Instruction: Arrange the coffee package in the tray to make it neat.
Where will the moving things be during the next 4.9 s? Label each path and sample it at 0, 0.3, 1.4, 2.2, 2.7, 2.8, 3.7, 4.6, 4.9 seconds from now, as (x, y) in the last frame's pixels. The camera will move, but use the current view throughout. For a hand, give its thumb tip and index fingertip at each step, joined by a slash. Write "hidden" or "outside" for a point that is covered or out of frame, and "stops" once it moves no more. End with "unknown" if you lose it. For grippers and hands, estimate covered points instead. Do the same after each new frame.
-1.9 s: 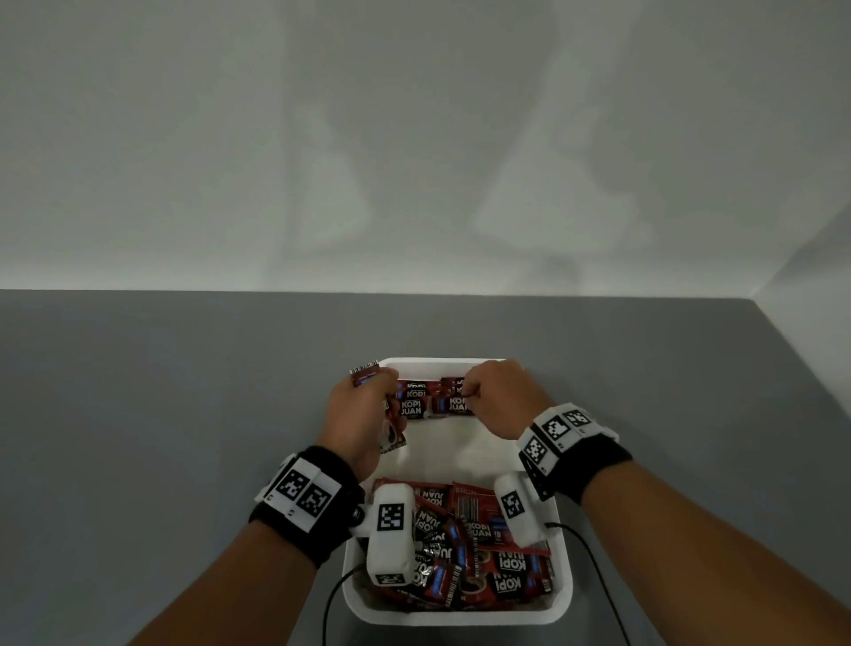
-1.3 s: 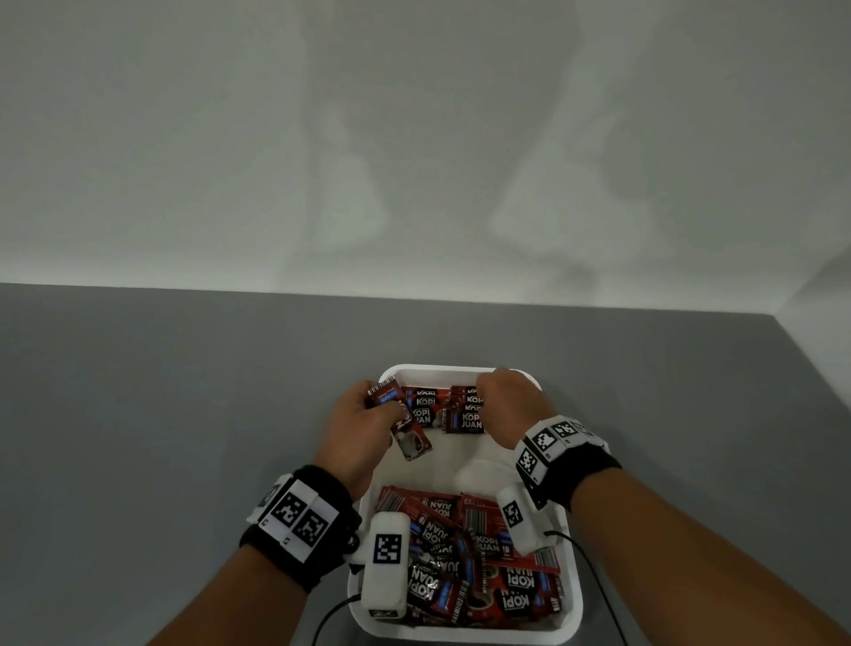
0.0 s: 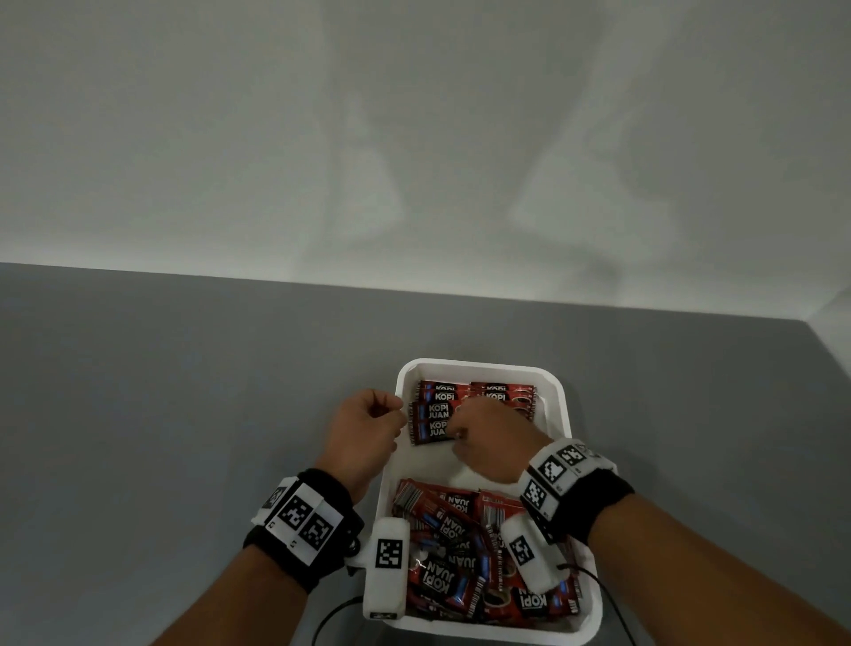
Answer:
bunch of red coffee sachets: hidden hidden (423, 500) (436, 462) (426, 497) (428, 482) (443, 441) (430, 429) (420, 405)
left hand: (399, 414)/(401, 408) (409, 419)/(412, 407) (393, 450)/(391, 426) (391, 447)/(390, 430) (390, 440)/(392, 424) (389, 438)/(391, 426) (475, 434)/(482, 431) (468, 403)/(473, 417) (460, 418)/(451, 401)
right hand: (454, 440)/(446, 441) (446, 468)/(442, 446) (438, 516)/(443, 496) (434, 489)/(436, 481) (430, 509)/(431, 485) (436, 489)/(434, 473) (441, 525)/(444, 369) (534, 407)/(526, 408) (509, 426)/(524, 407)

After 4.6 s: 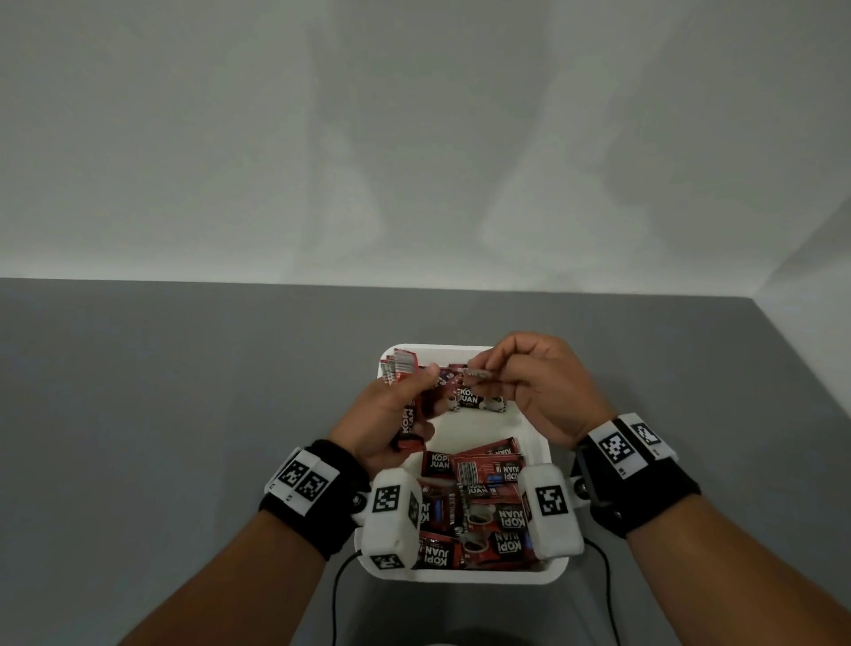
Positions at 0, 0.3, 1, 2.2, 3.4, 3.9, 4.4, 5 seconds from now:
bunch of red coffee sachets: (406, 396) (397, 376) (427, 382) (434, 373) (398, 373) (432, 382) (505, 343) (457, 373)
red Kopi Juan coffee sachet: (459, 378) (457, 386) (490, 365) (499, 353) (512, 338) hidden hidden hidden
left hand: (438, 370)/(444, 384) (433, 386)/(424, 371) (455, 380)/(459, 395) (466, 372)/(468, 382) (434, 381)/(440, 376) (435, 369)/(444, 373) (447, 395)/(458, 358) (438, 363)/(448, 358)
right hand: (497, 372)/(489, 370) (476, 390)/(489, 372) (449, 342)/(447, 365) (456, 351)/(462, 362) (472, 368)/(480, 349) (460, 385)/(464, 387) (464, 373)/(474, 350) (449, 401)/(439, 373)

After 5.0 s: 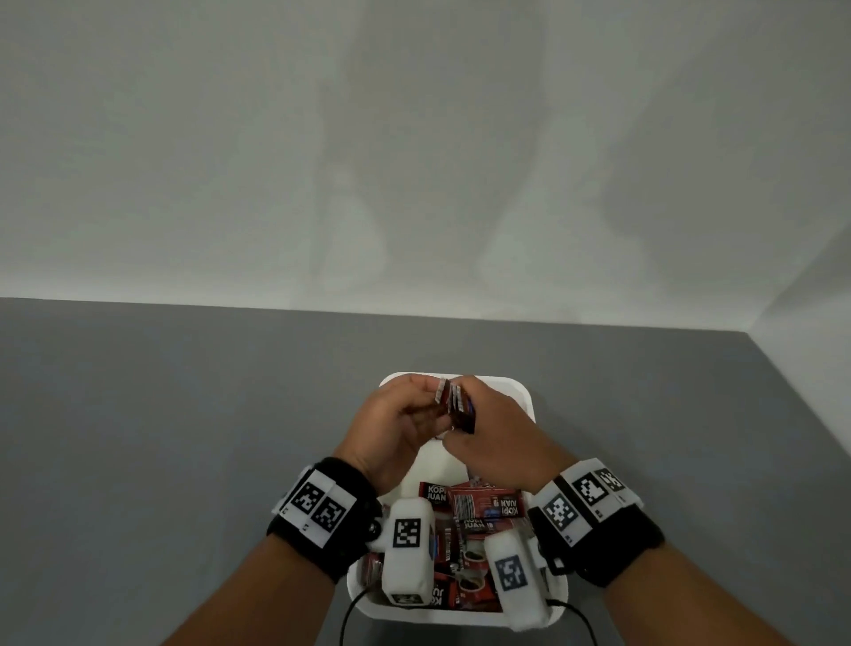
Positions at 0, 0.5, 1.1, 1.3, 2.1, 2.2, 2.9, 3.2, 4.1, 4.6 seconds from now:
bunch of red coffee sachets: (456, 405) (451, 399) (444, 434) (442, 441) (424, 379) (418, 379) (358, 422) (359, 426) (378, 436) (393, 416)
red Kopi Juan coffee sachet: hidden hidden hidden hidden hidden (454, 391) (461, 430) (459, 438) (471, 422) hidden
left hand: (437, 394)/(447, 390) (467, 392)/(494, 390) (470, 405)/(485, 406) (472, 426)/(483, 427) (449, 373)/(446, 370) (442, 374)/(440, 369) (385, 407)/(382, 407) (384, 411)/(383, 410) (386, 429)/(399, 414) (419, 407)/(422, 401)
right hand: (447, 434)/(438, 405) (446, 432)/(427, 393) (439, 515)/(423, 358) (441, 499)/(418, 366) (445, 406)/(451, 378) (453, 399)/(455, 377) (481, 417)/(479, 421) (478, 423)/(473, 426) (451, 465)/(451, 438) (426, 421)/(426, 404)

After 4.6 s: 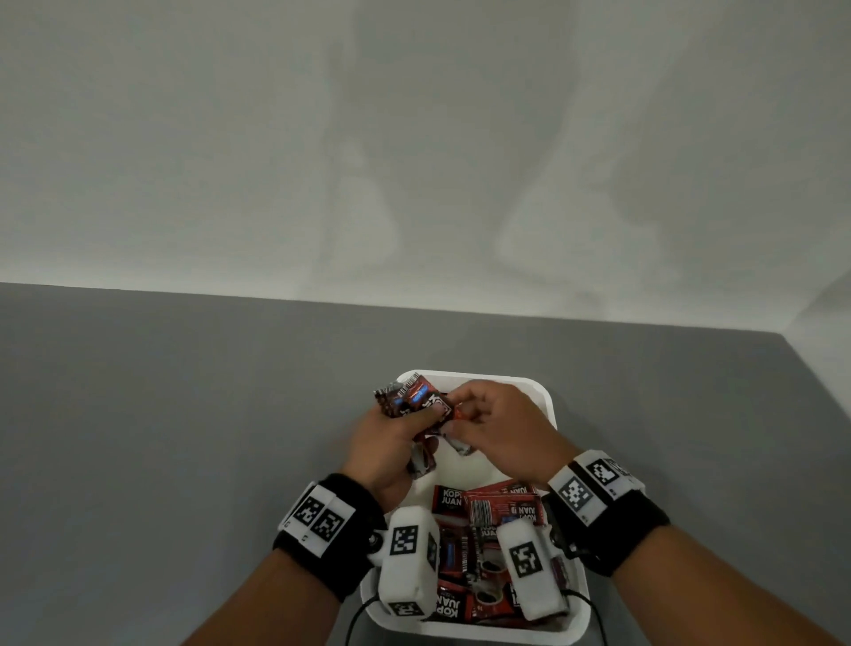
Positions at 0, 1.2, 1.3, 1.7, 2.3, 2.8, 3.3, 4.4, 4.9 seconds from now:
bunch of red coffee sachets: (410, 418) (372, 439) (376, 440) (379, 442) (402, 424) (388, 436) (396, 441) (359, 432) hidden
red Kopi Juan coffee sachet: (440, 412) (436, 434) (436, 433) (436, 426) (440, 432) (440, 432) (440, 432) hidden hidden
red Kopi Juan coffee sachet: hidden hidden hidden hidden (450, 407) (480, 442) (483, 439) hidden hidden
left hand: (437, 410)/(441, 403) (387, 429)/(399, 412) (389, 429)/(402, 412) (386, 426)/(403, 411) (431, 401)/(431, 399) (401, 422)/(416, 406) (404, 434)/(422, 412) (374, 410)/(385, 401) (409, 418)/(402, 411)
right hand: (445, 425)/(445, 407) (444, 470)/(446, 461) (441, 474)/(447, 456) (438, 469)/(443, 448) (465, 409)/(458, 400) (500, 430)/(491, 434) (476, 469)/(475, 458) (461, 443)/(456, 436) (442, 415)/(440, 421)

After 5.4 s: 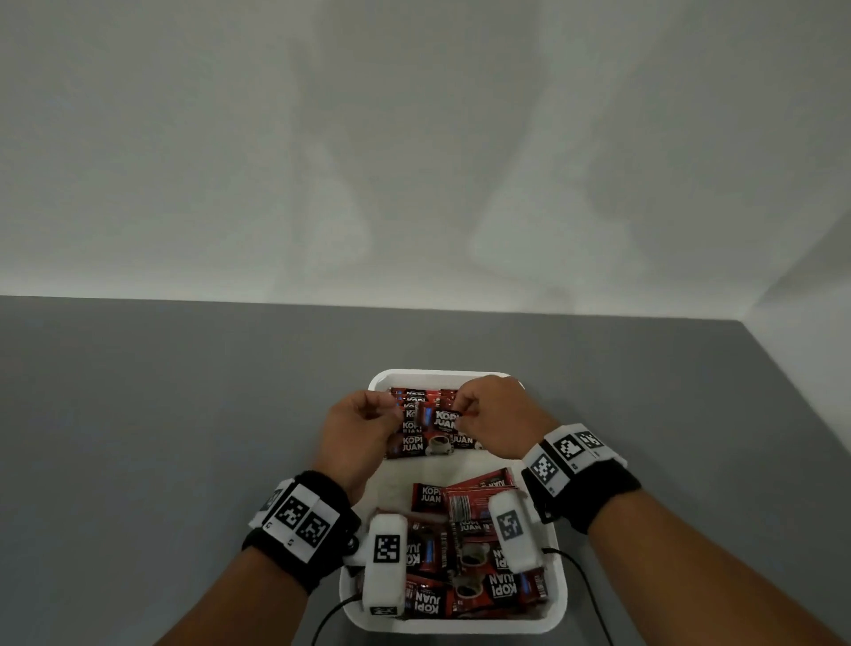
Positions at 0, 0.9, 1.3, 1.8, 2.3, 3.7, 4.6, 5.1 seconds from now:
red Kopi Juan coffee sachet: (418, 445) (415, 428) (414, 429) (417, 439) (417, 439) hidden hidden hidden
red Kopi Juan coffee sachet: (447, 421) (467, 440) stops
second bunch of red coffee sachets: hidden hidden hidden hidden (461, 464) (440, 438) (396, 401) (396, 389)
left hand: (398, 417)/(396, 410) (425, 490)/(423, 476) (413, 474)/(425, 468) (395, 476)/(417, 451) (411, 511)/(425, 489) (465, 430)/(483, 420) (438, 400)/(427, 394) (439, 402)/(421, 387)
right hand: (458, 420)/(452, 417) (459, 478)/(467, 461) (480, 486)/(465, 469) (465, 513)/(453, 493) (466, 472)/(461, 466) (437, 504)/(420, 364) (494, 384)/(483, 391) (475, 416)/(482, 383)

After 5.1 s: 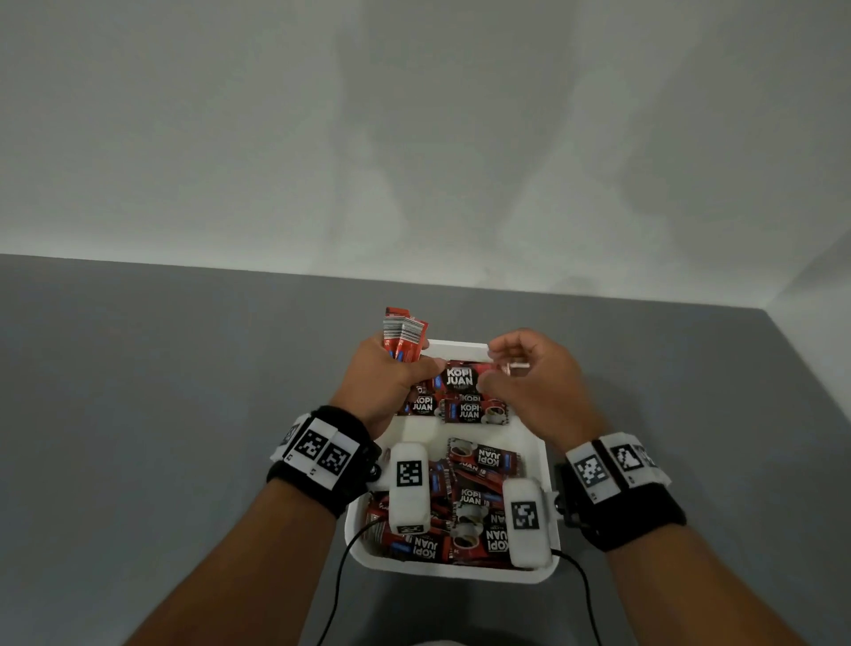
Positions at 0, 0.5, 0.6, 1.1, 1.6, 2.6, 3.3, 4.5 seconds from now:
second bunch of red coffee sachets: (404, 350) (426, 365) (426, 360) (412, 353) (412, 365) (438, 368) (500, 352) (468, 391)
red Kopi Juan coffee sachet: (468, 376) (506, 351) (502, 351) (524, 354) (498, 357) hidden hidden hidden
left hand: (445, 365)/(429, 351) (427, 357)/(451, 356) (444, 362)/(456, 358) (443, 381)/(433, 366) (419, 348)/(454, 362) (451, 371)/(443, 375) (424, 370)/(415, 351) (478, 386)/(498, 378)
right hand: (478, 379)/(487, 349) (486, 348)/(475, 369) (481, 351)/(472, 372) (478, 369)/(492, 366) (477, 361)/(474, 382) (431, 406)/(443, 382) (461, 373)/(479, 363) (448, 466)/(451, 326)

